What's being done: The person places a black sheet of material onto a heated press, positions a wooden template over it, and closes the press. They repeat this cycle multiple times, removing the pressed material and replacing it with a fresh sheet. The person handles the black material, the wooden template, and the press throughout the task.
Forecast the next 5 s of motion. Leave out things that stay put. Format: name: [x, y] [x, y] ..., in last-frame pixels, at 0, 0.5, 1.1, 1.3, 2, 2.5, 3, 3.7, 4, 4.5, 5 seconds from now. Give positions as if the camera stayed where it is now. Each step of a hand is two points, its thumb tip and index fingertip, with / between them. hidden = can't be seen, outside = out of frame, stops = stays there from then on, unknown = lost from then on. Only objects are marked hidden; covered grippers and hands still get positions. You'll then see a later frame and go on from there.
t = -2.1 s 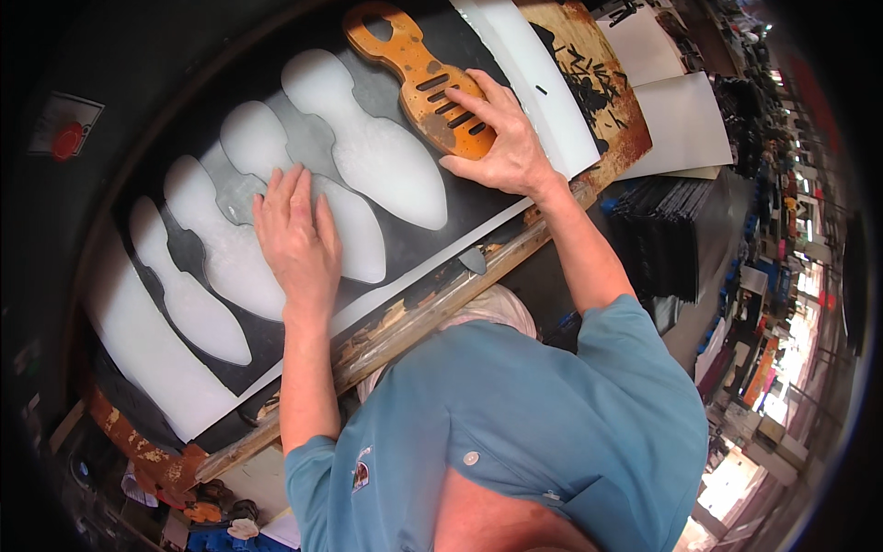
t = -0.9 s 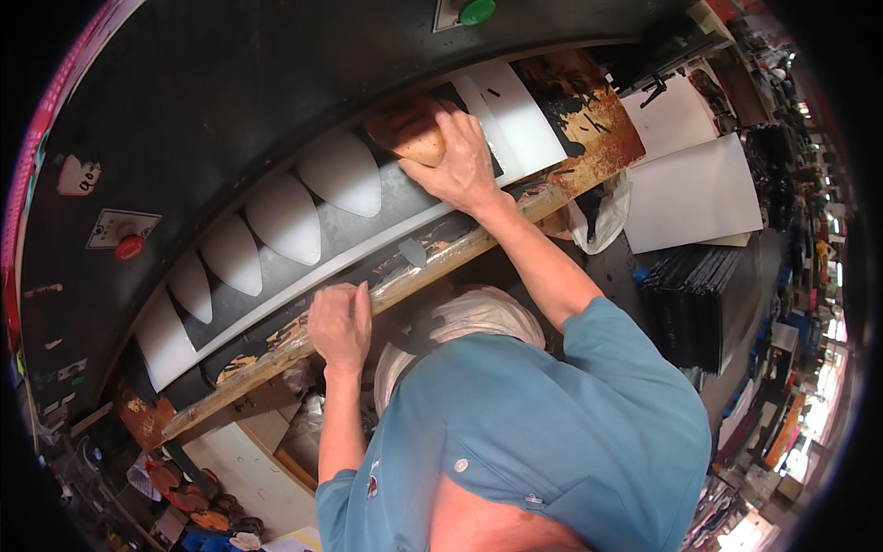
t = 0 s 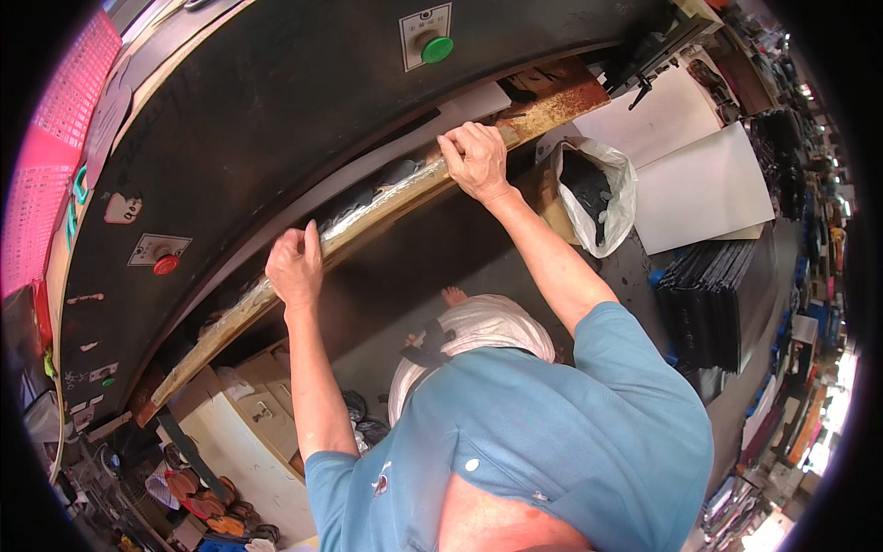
orange wooden sole-shaped cutting template: hidden hidden [408, 177] [390, 166] [552, 97] [508, 123] [475, 145] [486, 145] [435, 178] [432, 146] [459, 140]
sliding wooden press table with white cutting board: [366, 193] [366, 187] [381, 282] [374, 286] stops
black slotted sole cutout: hidden hidden hidden hidden [562, 115] [498, 131] hidden hidden [429, 217] [266, 291] [158, 371]
left hand: [310, 224]/[302, 239] [312, 225]/[303, 242] [390, 326]/[386, 331] [369, 215]/[363, 193] [370, 196]/[362, 171] [368, 196]/[361, 172] [367, 195]/[361, 173] [443, 201]/[396, 162] [425, 242]/[410, 218] [266, 334]/[256, 319] [166, 394]/[156, 398]
right hand: [441, 137]/[450, 144] [442, 142]/[449, 145] [433, 227]/[448, 169] [411, 230]/[403, 168] [616, 133]/[540, 93] [520, 142]/[508, 124] [505, 138]/[509, 129] [488, 172]/[481, 130] [447, 208]/[426, 168] [437, 206]/[441, 152] [462, 175]/[465, 140]

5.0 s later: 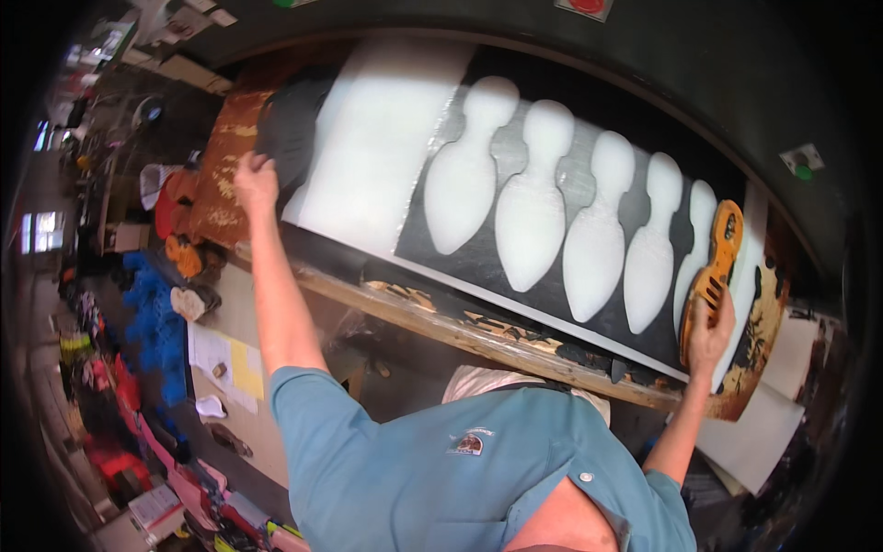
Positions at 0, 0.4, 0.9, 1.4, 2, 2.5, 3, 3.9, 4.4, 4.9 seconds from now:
orange wooden sole-shaped cutting template: [716, 276] [714, 264] [722, 283] [732, 315] [687, 278] [689, 286] [682, 278] [502, 168] [493, 176] [475, 185]
large black sheet of material: [579, 179] [579, 179] [588, 195] [607, 231] [580, 224] [574, 218] [574, 228] [597, 244] stops
sliding wooden press table with white cutting board: [504, 255] [504, 255] [504, 255] [504, 255] [504, 255] [504, 255] [504, 255] [504, 255] [504, 255] [534, 269]
left hand: [270, 157]/[253, 150] [593, 302]/[609, 246] [615, 351]/[623, 327] [588, 464]/[567, 451] [575, 410]/[572, 399] [431, 198]/[415, 184] [438, 212]/[428, 189] [439, 221]/[447, 201] [433, 230]/[439, 213] [476, 300]/[464, 306]
right hand: [703, 303]/[725, 287] [676, 306]/[723, 279] [714, 310]/[729, 278] [729, 346]/[742, 304] [651, 330]/[693, 294] [655, 340]/[692, 302] [643, 345]/[681, 296] [462, 229]/[498, 170] [469, 257]/[501, 185] [477, 243]/[512, 183]

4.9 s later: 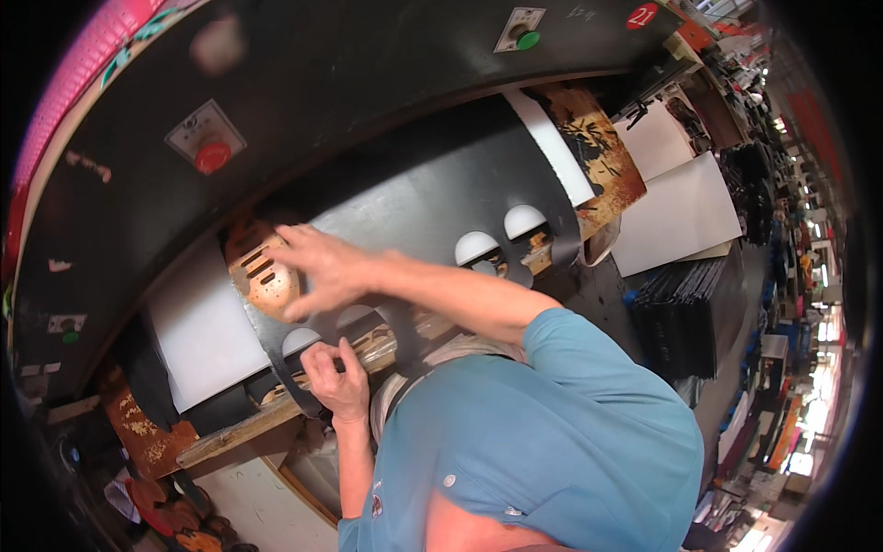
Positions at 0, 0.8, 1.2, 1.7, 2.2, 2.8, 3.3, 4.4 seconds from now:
orange wooden sole-shaped cutting template: [259, 265] hidden hidden [288, 318] [320, 356] [398, 385] [406, 368] [408, 389]
sliding wooden press table with white cutting board: [386, 283] [389, 283] [381, 297] [381, 366] [432, 494] [432, 494] [432, 494] [504, 454]
black slotted sole cutout: hidden hidden hidden hidden hidden [404, 449] [226, 477] [287, 537]
left hand: [342, 340]/[338, 353] [307, 316]/[312, 330] [312, 313]/[312, 326] [359, 364]/[357, 379] [343, 424]/[327, 411] [391, 433]/[392, 435] [243, 486]/[224, 490] [433, 447]/[434, 451]
right hand: [291, 300]/[273, 238] [484, 218]/[494, 225] [488, 214]/[497, 222] [500, 248]/[498, 242] [348, 415]/[325, 364] [445, 428]/[396, 365] [441, 418]/[417, 375] [563, 349]/[561, 343]

